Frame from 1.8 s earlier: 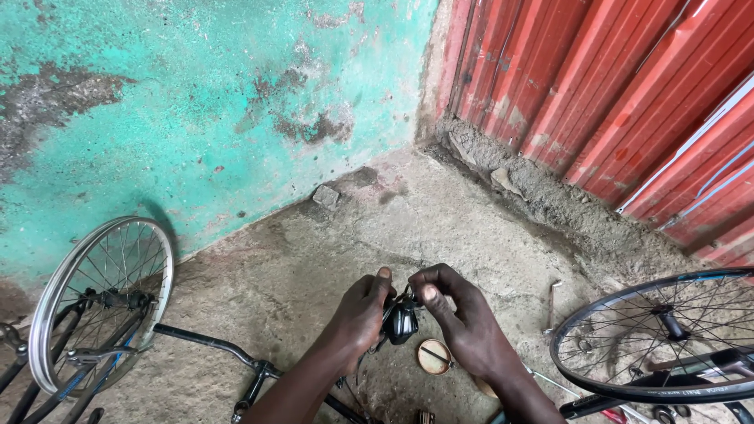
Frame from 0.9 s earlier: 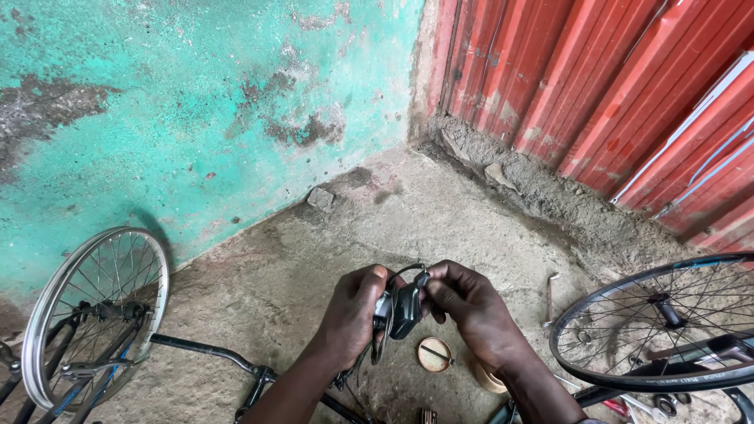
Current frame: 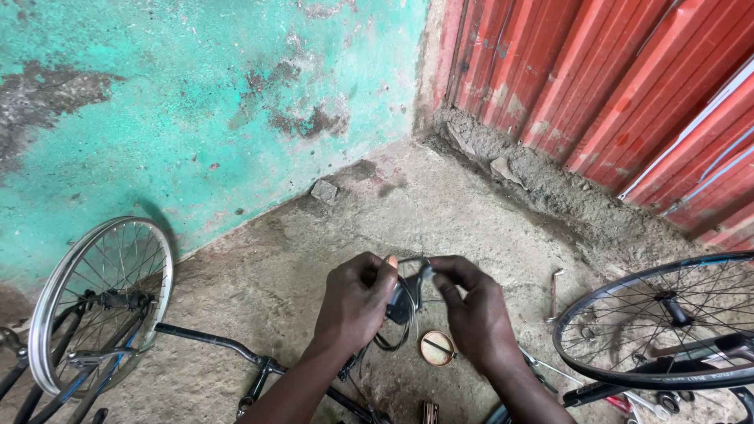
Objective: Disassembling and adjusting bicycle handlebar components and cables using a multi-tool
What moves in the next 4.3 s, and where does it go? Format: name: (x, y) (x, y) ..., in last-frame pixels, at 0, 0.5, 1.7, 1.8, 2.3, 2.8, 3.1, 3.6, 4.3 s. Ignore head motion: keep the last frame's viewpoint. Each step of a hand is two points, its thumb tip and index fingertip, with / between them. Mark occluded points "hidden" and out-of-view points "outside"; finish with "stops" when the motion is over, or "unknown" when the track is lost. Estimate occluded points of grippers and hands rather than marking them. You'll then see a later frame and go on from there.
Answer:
black gear shifter with coiled cable: (402, 302) (383, 275) (397, 296) (395, 294) (374, 276) (377, 265) (375, 261) (380, 262) (387, 271)
left hand: (393, 261)/(388, 288) (408, 268)/(377, 265) (415, 317)/(387, 270) (415, 314)/(385, 268) (383, 267)/(362, 268) (365, 241)/(370, 258) (359, 238)/(374, 252) (364, 245)/(372, 250) (366, 243)/(373, 250)
right hand: (433, 275)/(422, 269) (407, 296)/(415, 306) (435, 278)/(420, 282) (432, 279)/(418, 288) (493, 249)/(476, 248) (419, 295)/(420, 278) (414, 291)/(413, 277) (421, 294)/(415, 296) (396, 305)/(396, 296)

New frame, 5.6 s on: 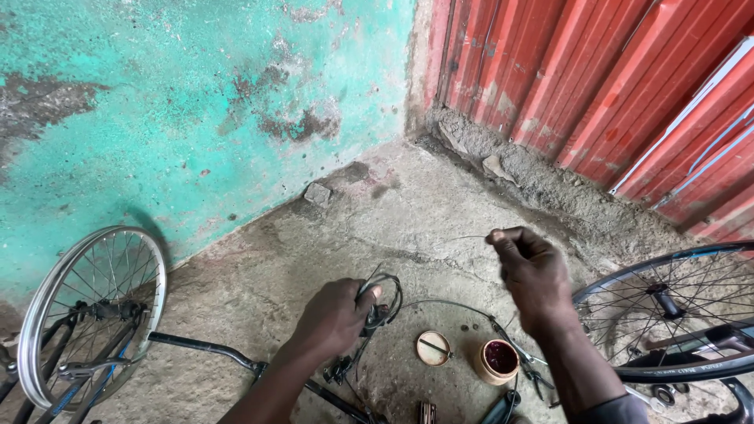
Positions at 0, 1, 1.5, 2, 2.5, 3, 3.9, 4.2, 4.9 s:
black gear shifter with coiled cable: (375, 316) (364, 362) (366, 343) (366, 333) (356, 323) (305, 281) (355, 297) (414, 334) (395, 346)
left hand: (377, 290)/(365, 314) (394, 302)/(361, 324) (376, 271)/(388, 299) (373, 256)/(373, 306) (354, 256)/(365, 297) (280, 226)/(304, 265) (316, 239)/(354, 278) (378, 267)/(376, 286) (324, 237)/(345, 261)
right hand: (494, 238)/(487, 247) (546, 219)/(477, 224) (407, 293)/(392, 306) (407, 287)/(402, 284) (417, 299)/(409, 298) (433, 290)/(440, 279) (425, 262)/(428, 269) (423, 264)/(417, 263) (427, 263)/(426, 262)

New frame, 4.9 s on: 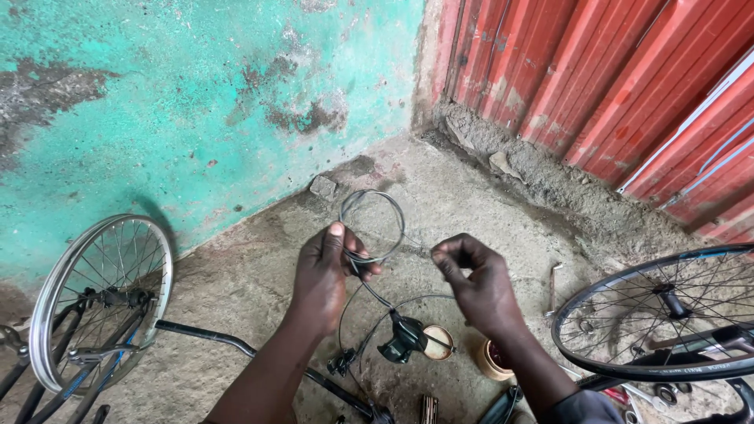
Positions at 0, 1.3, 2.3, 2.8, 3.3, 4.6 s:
black gear shifter with coiled cable: (403, 338) (352, 322) (300, 307) (351, 324) (362, 322) (329, 329)
left hand: (334, 227)/(354, 252) (348, 234)/(351, 263) (305, 215)/(316, 241) (346, 231)/(357, 255) (374, 258)/(380, 268) (353, 242)/(350, 269)
right hand: (436, 256)/(436, 255) (472, 232)/(477, 242) (466, 298)/(469, 273) (431, 264)/(424, 254) (414, 274)/(414, 268) (562, 201)/(567, 212)

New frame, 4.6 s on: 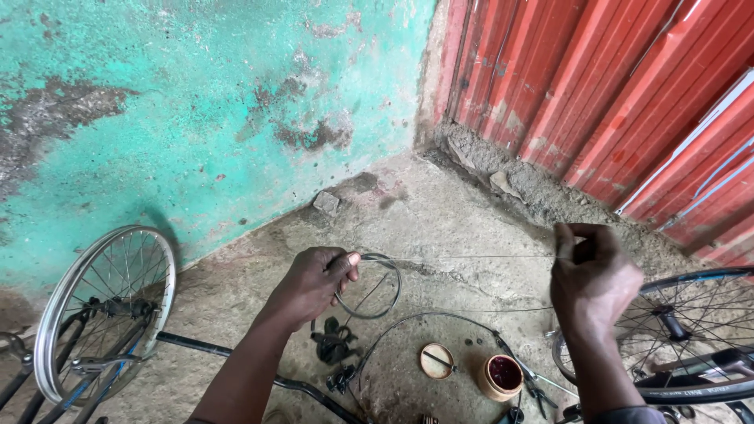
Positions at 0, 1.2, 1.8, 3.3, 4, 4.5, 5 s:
black gear shifter with coiled cable: (332, 343) (300, 355) (351, 342) (380, 305) (337, 325) (344, 299) (376, 321)
left hand: (358, 257)/(354, 284) (347, 257)/(342, 281) (364, 275)/(369, 284) (380, 264)/(386, 292) (317, 237)/(329, 253) (283, 232)/(294, 243) (330, 248)/(350, 262)
right hand: (561, 222)/(566, 233) (594, 222)/(595, 249) (464, 269)/(473, 245) (374, 329)/(375, 305) (343, 393)/(355, 388) unknown

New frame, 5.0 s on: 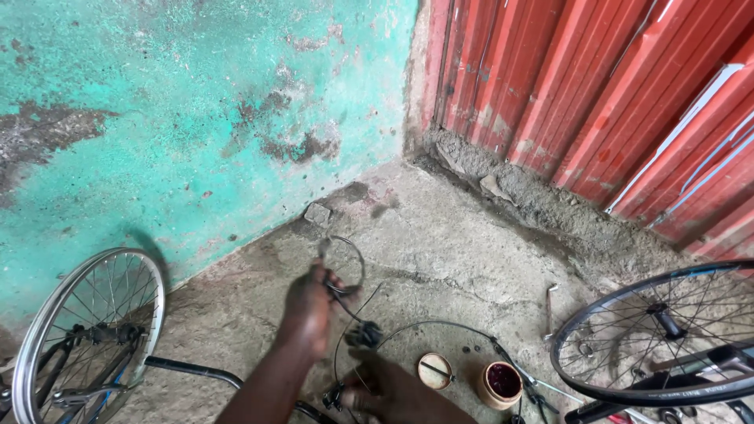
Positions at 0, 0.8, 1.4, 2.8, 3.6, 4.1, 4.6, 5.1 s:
black gear shifter with coiled cable: (365, 334) (361, 306) (378, 324) (284, 335) (323, 350) (361, 350) (352, 329) (363, 346)
left hand: (316, 262)/(337, 275) (303, 248)/(330, 261) (368, 272)/(379, 277) (270, 249)/(285, 261) (308, 246)/(308, 280) (329, 249)/(332, 288) (351, 264)/(361, 277) (370, 269)/(375, 283)
right hand: (346, 388)/(349, 347) (376, 373)/(357, 365) (385, 325)/(378, 333) (560, 235)/(555, 268) (444, 305)/(490, 335) (391, 303)/(385, 294) (376, 304)/(367, 292) (381, 295)/(376, 277)

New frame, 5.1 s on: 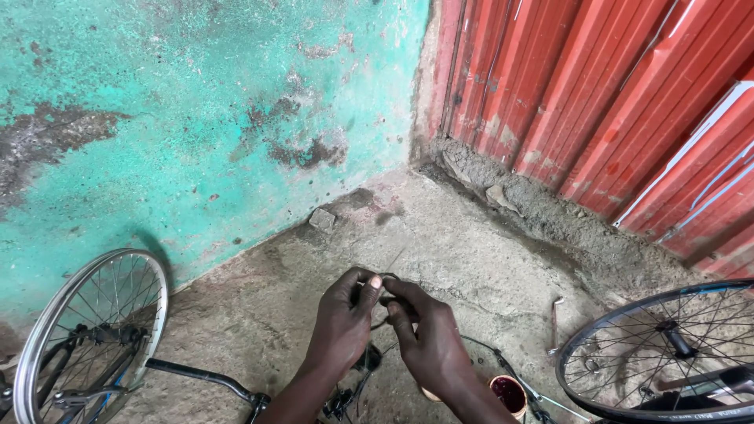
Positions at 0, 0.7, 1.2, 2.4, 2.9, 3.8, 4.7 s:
black gear shifter with coiled cable: (369, 357) (334, 375) (264, 362) (343, 380) (341, 373) (351, 387) (300, 391)
left hand: (377, 279)/(382, 293) (348, 277)/(347, 300) (269, 258)/(271, 285) (359, 275)/(369, 282) (359, 272)/(360, 291) (368, 274)/(395, 334) (358, 305)/(338, 336)
right hand: (388, 305)/(383, 286) (458, 271)/(452, 306) (620, 239)/(602, 273) (402, 307)/(403, 289) (404, 306)/(398, 305) (393, 306)/(393, 312) (527, 250)/(543, 267)

